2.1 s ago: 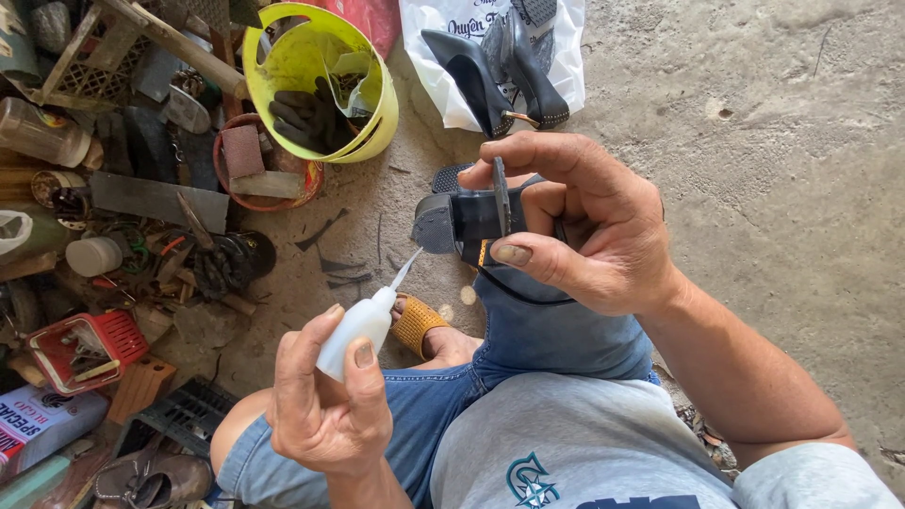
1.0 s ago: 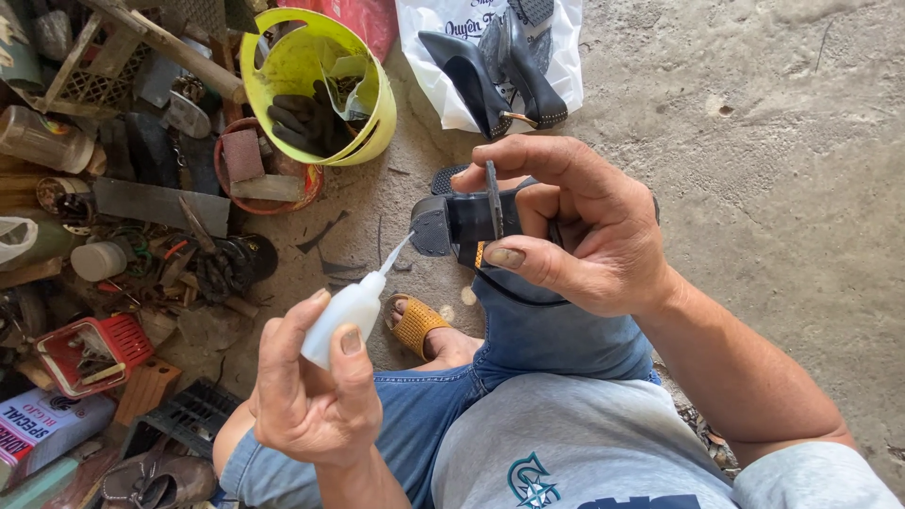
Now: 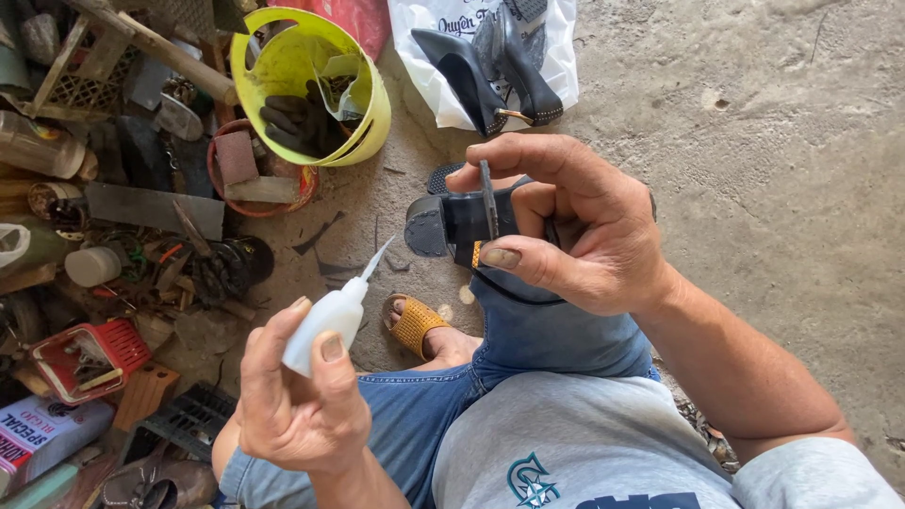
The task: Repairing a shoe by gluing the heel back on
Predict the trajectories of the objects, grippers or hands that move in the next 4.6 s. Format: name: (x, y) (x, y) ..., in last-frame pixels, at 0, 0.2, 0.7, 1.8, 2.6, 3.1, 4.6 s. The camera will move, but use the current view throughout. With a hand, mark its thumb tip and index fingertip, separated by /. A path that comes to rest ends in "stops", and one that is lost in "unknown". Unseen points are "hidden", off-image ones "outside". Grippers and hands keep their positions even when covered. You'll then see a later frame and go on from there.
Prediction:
white glue bottle with thin nozzle: (330, 321) (355, 307) (368, 325) (379, 324) (354, 321) (368, 312) (337, 230)
black rubber heel tip: (488, 199) (485, 200) (493, 193) (482, 202) (484, 199) (477, 206) (537, 220)
left hand: (325, 341)/(296, 311) (352, 321)/(325, 294) (363, 339)/(341, 312) (375, 336)/(351, 307) (348, 334)/(326, 305) (365, 322)/(342, 295) (342, 227)/(331, 228)
right hand: (492, 254)/(484, 158) (488, 257)/(480, 156) (491, 249)/(491, 154) (487, 256)/(482, 160) (488, 251)/(484, 161) (482, 249)/(476, 168) (533, 266)/(548, 174)

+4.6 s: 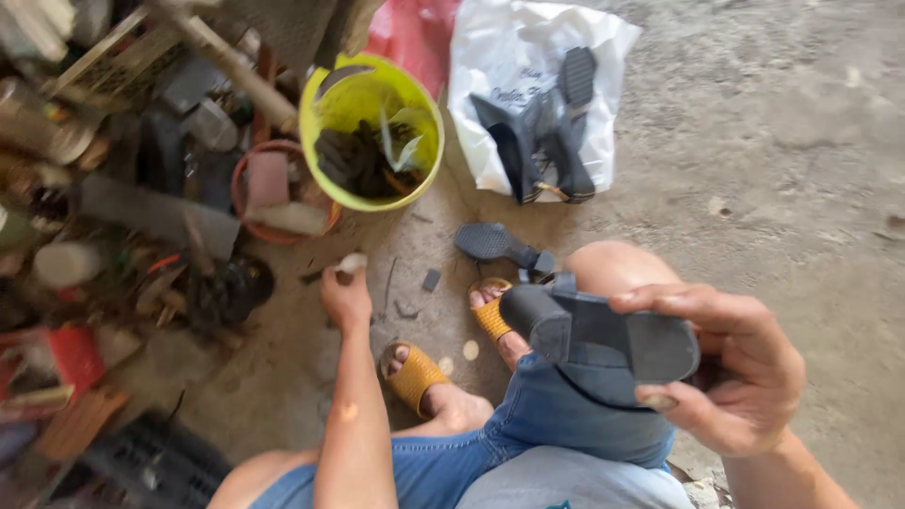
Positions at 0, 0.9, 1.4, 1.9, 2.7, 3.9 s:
white glue bottle with thin nozzle: (349, 267) hidden hidden hidden (374, 269) (374, 269)
black block-heel sandal: (594, 336) hidden hidden outside outside outside
black rubber heel tip: (660, 348) hidden hidden hidden (481, 459) (483, 450)
right hand: (651, 393)/(677, 307) (578, 306)/(559, 280) unknown

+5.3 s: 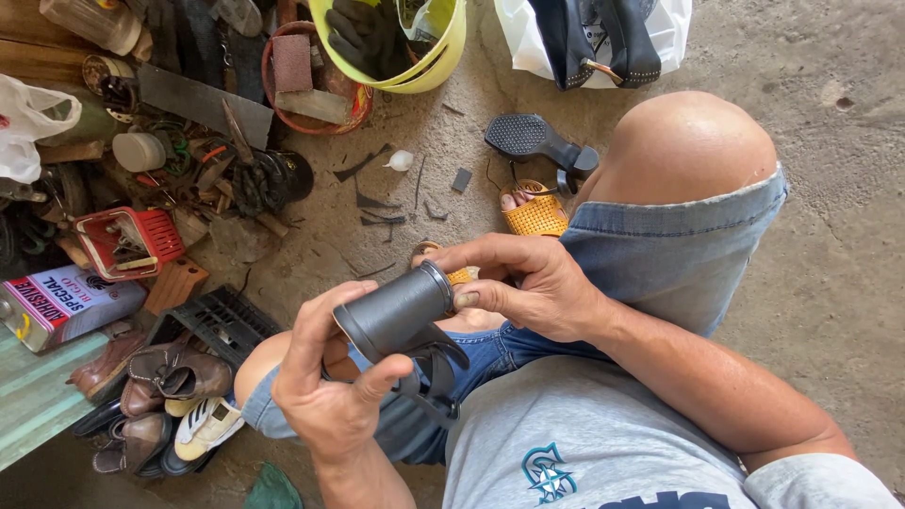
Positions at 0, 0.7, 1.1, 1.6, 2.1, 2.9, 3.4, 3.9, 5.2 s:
black block-heel sandal: (404, 332) (377, 336) (373, 319) (376, 273) (350, 333) (345, 323) (337, 365) (322, 347) (331, 380)
black rubber heel tip: (440, 286) (421, 286) (422, 265) (443, 223) (450, 281) (452, 281) (450, 294) (442, 280) (456, 394)
left hand: (403, 364)/(356, 294) (441, 365)/(414, 348) (444, 345)/(430, 312) (436, 359)/(443, 341) (434, 373)/(406, 315) (461, 365)/(402, 315) (455, 373)/(415, 324) (450, 353)/(414, 313) (401, 387)/(380, 317)
right hand: (462, 299)/(437, 269) (471, 347)/(427, 273) (449, 359)/(418, 258) (443, 314)/(442, 221) (446, 370)/(450, 275) (459, 356)/(462, 272) (457, 366)/(452, 286) (447, 342)/(438, 275) (459, 393)/(453, 289)

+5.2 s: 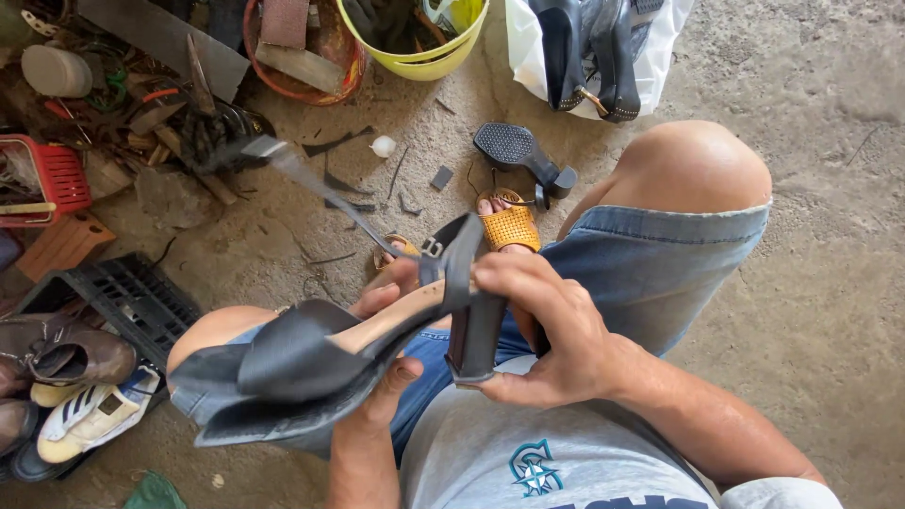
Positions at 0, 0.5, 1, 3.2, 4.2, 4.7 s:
black block-heel sandal: (361, 346) (357, 341) (72, 257) (313, 242) stops
black block-heel sandal: (523, 154) (523, 154) (523, 154) (493, 240) (356, 335) (380, 330)
black rubber heel tip: (472, 378) (458, 330) (198, 224) hidden hidden hidden
black rubber heel tip: hidden hidden hidden hidden (365, 260) (371, 296)
left hand: (414, 367)/(393, 290) (430, 375)/(405, 272) (195, 256)/(162, 245) (339, 485)/(298, 415) (292, 374)/(291, 306) (319, 372)/(317, 305)
right hand: (468, 379)/(482, 268) (459, 321)/(434, 323) (495, 239)/(481, 253) unknown

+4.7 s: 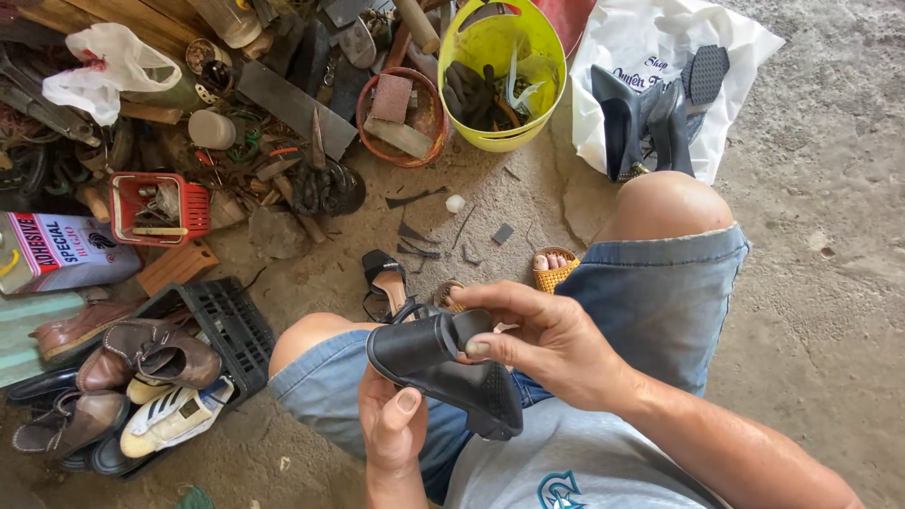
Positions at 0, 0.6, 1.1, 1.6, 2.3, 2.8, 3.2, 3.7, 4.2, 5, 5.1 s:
black block-heel sandal: (447, 370) (684, 239) (680, 278) (706, 222) (672, 250) (703, 241) stops
black rubber heel tip: (471, 328) (750, 179) (790, 213) (801, 245) (726, 167) (731, 151) (728, 130) (703, 120) (668, 158) (444, 339) (447, 337)
reddish-brown sandpaper piece: (392, 98) (392, 98) (392, 98) (392, 98) (392, 98) (392, 98) (389, 92) (391, 90) (356, 87) (424, 322) (432, 323)
left hand: (412, 392)/(411, 336) (665, 282)/(669, 232) (627, 274)/(629, 249) (706, 247)/(677, 215) (577, 251)/(585, 191) (397, 142)/(396, 142) (388, 113)/(373, 106) (402, 113)/(371, 88) (345, 105)/(339, 110) (458, 366)/(418, 325) (463, 366)/(428, 328)
right hand: (476, 343)/(457, 303) (764, 186)/(802, 149) (790, 213)/(814, 185) (777, 258)/(810, 217) (725, 178)/(752, 160) (717, 163)/(750, 145) (761, 122)/(742, 115) (728, 123)/(721, 101) (688, 172)/(682, 141) (457, 356)/(433, 311) (460, 355)/(436, 306)

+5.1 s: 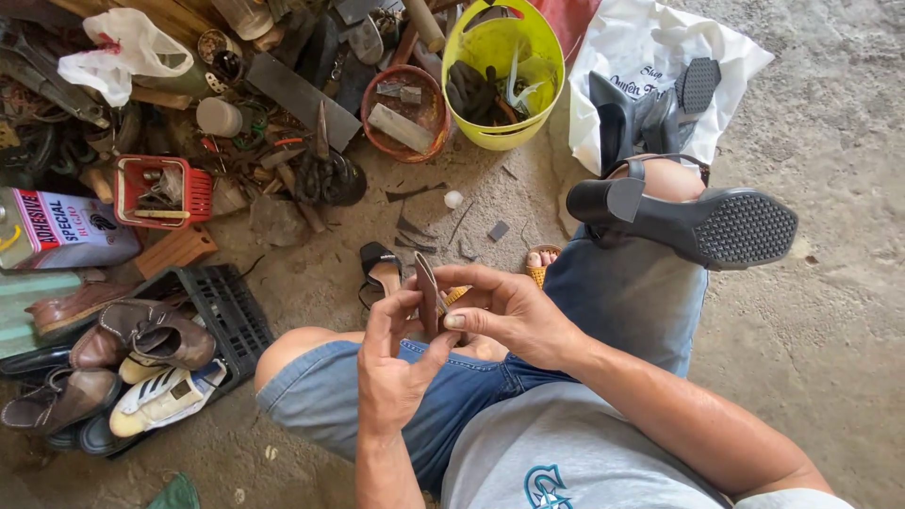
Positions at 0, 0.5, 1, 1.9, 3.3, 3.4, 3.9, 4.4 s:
black rubber heel tip: (441, 307) (451, 274) (457, 264) (472, 250) (482, 253) (482, 252) (485, 250) (471, 257)
reddish-brown sandpaper piece: (427, 293) (404, 288) (411, 258) (426, 255) (444, 264) (446, 271) (451, 275) (429, 255)
left hand: (455, 337)/(423, 299) (396, 287)/(407, 284) (414, 262)/(421, 279) (425, 257)/(430, 261) (442, 261)/(426, 244) (442, 266)/(421, 241) (435, 264)/(414, 236) (428, 256)/(406, 232)
right hand: (452, 323)/(431, 279) (461, 270)/(437, 251) (468, 256)/(445, 241) (486, 241)/(456, 227) (492, 243)/(470, 231) (489, 246)/(468, 234) (492, 242)/(469, 229) (488, 248)/(465, 235)

